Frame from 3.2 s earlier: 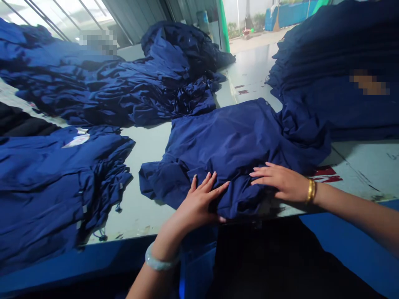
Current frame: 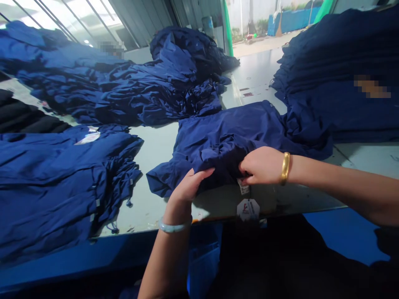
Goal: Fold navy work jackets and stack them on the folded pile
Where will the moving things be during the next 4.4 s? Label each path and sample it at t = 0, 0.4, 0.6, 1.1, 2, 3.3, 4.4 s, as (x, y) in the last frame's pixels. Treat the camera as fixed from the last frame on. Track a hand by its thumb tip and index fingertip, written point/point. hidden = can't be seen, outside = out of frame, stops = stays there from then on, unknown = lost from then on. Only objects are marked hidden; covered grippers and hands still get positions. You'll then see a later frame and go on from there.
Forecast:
navy hooded work jacket: (237, 145) (236, 145) (237, 145) (236, 143) (232, 150) (232, 167) (236, 161)
right hand: (243, 181)/(247, 176) (244, 173)/(246, 169) (245, 163)/(246, 161) (247, 159)/(249, 160) (246, 194)/(251, 182) (250, 110)/(253, 109) (245, 105)/(249, 103)

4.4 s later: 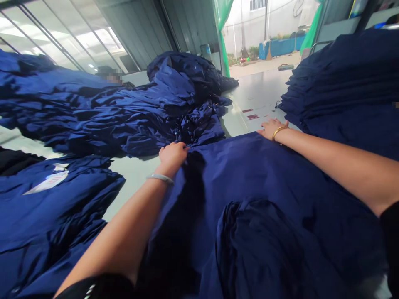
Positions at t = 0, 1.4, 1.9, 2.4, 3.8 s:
navy hooded work jacket: (249, 203) (276, 233) (276, 234) (268, 224) (269, 225)
right hand: (256, 131)/(260, 128) (268, 295)/(246, 257) (287, 236)/(283, 214) (319, 204)/(312, 192) (329, 220)/(307, 206)

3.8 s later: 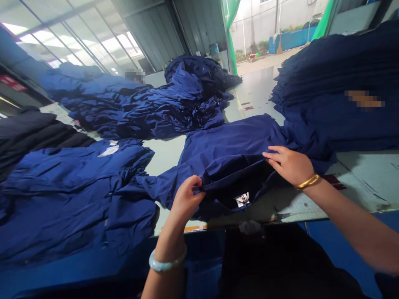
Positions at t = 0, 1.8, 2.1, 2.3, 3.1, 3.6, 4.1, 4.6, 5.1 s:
navy hooded work jacket: (236, 159) (239, 180) (236, 178) (236, 175) (236, 173) (236, 175) (240, 173) stops
left hand: (201, 191)/(197, 190) (166, 198)/(154, 200) (163, 185)/(153, 180) (172, 178)/(168, 168) unknown
right hand: (271, 159)/(263, 155) (239, 173)/(237, 171) (219, 172)/(214, 163) (217, 163)/(215, 158) (192, 178)/(190, 177) (260, 155)/(255, 141) (264, 148)/(262, 143) (262, 144)/(266, 138) (262, 143)/(265, 140)

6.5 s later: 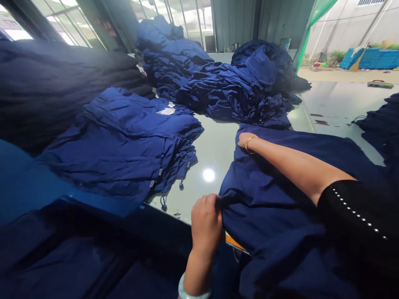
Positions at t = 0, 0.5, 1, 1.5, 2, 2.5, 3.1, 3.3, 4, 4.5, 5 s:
navy hooded work jacket: (293, 199) (290, 196) (289, 197) (292, 197) (296, 199) (304, 196) (296, 192) (285, 187) (287, 185) (299, 183) (331, 188)
left hand: (214, 204)/(220, 200) (212, 207)/(220, 197) (212, 208)/(213, 192) (207, 204)/(211, 192) (203, 203)/(207, 200) (251, 166)/(249, 158) (257, 169)/(253, 155) (257, 173)/(255, 159) (280, 183)/(281, 167) (307, 187)/(310, 174) (308, 165)/(299, 155)

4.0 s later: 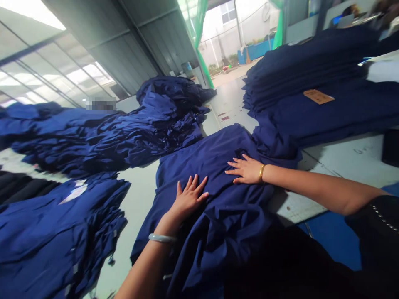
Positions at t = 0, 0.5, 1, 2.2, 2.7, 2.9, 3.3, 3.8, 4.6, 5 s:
navy hooded work jacket: (212, 189) (214, 184) (213, 182) (218, 184) (221, 186) (223, 186) (219, 185) (212, 189) stops
left hand: (206, 192)/(205, 178) (225, 181)/(225, 168) (206, 170)/(206, 162) unknown
right hand: (233, 183)/(225, 174) (267, 136)/(268, 132) (245, 166)/(238, 169) (252, 148)/(248, 150) (251, 148)/(248, 149) (250, 151)/(245, 149) (249, 148)/(243, 147) (270, 170)/(274, 174) (289, 182)/(288, 177) (288, 178)/(283, 181)

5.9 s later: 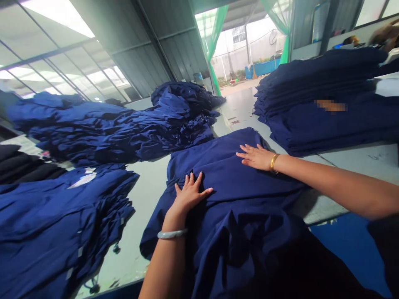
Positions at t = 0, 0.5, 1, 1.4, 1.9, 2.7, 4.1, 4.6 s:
navy hooded work jacket: (229, 188) (233, 192) (234, 193) (230, 194) (228, 187) (226, 186) (224, 181) (225, 181)
left hand: (212, 188)/(201, 173) (216, 189)/(205, 175) (216, 197)/(209, 175) (217, 215)/(209, 184) (204, 191)/(197, 180) (184, 187)/(179, 187) (187, 202)/(185, 193) (176, 205)/(177, 189)
right hand: (241, 163)/(237, 156) (244, 164)/(240, 158) (265, 231)/(246, 210) (247, 174)/(245, 175) (252, 200)/(246, 194) (245, 170)/(247, 162) (252, 168)/(248, 156) (261, 175)/(259, 166)

